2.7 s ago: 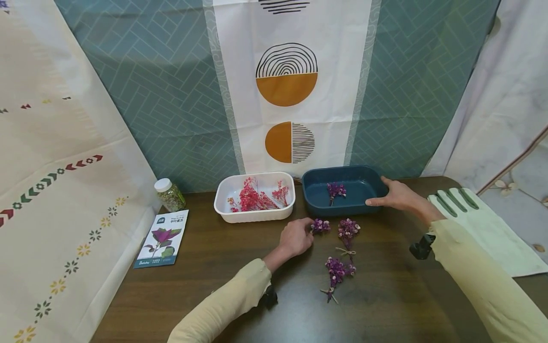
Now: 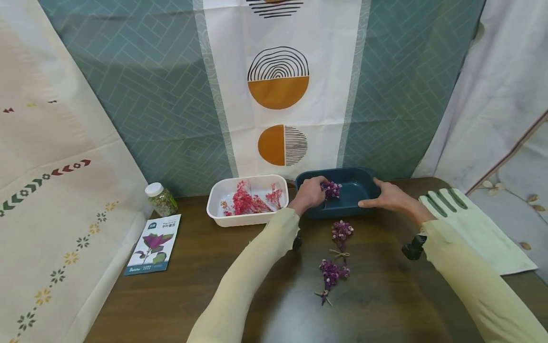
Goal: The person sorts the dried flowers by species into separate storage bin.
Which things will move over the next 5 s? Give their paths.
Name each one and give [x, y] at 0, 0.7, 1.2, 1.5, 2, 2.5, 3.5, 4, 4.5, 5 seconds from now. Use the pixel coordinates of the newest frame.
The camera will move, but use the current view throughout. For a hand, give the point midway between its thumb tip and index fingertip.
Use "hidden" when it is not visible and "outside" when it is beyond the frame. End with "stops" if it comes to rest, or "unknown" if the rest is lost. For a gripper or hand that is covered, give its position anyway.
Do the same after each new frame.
purple dried flower bunch tied with twine: [331, 276] [331, 276] [331, 276] [331, 276] [331, 276] [332, 274] [327, 275] [326, 267] [321, 242] [321, 221]
left hand: [324, 188] [327, 200] [318, 242] [320, 259] [323, 270] [326, 271] [323, 276] [322, 267] [322, 242] [320, 220]

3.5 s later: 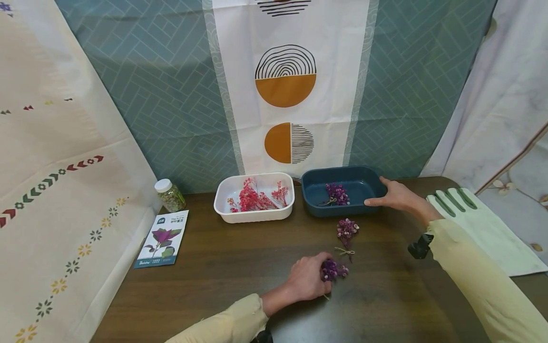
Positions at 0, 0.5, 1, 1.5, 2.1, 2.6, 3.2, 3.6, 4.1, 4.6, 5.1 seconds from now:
purple dried flower bunch tied with twine: [332, 272] [331, 264] [326, 239] [327, 218] [329, 195] [331, 183] [328, 180] [330, 180] [325, 186] [320, 192] [320, 192]
left hand: [328, 273] [327, 264] [327, 239] [326, 218] [327, 195] [328, 181] [322, 178] [323, 178] [328, 182] [336, 211] [341, 229]

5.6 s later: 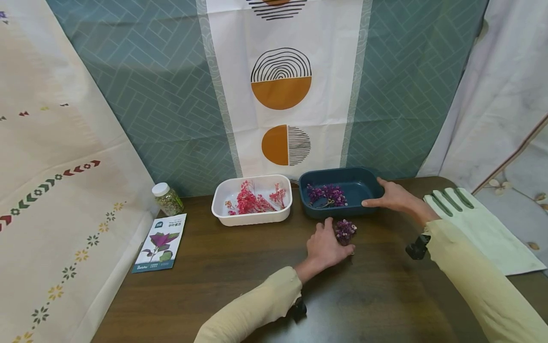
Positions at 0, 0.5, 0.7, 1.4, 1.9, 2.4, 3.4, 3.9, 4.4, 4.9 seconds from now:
purple and white dried flower bunch tied with twine: [345, 232] [347, 232] [347, 233] [349, 235] [346, 224] [341, 204] [336, 182] [335, 179] [334, 184] [332, 185]
left hand: [341, 234] [345, 234] [345, 236] [345, 237] [343, 225] [338, 206] [330, 183] [328, 180] [325, 180] [324, 182]

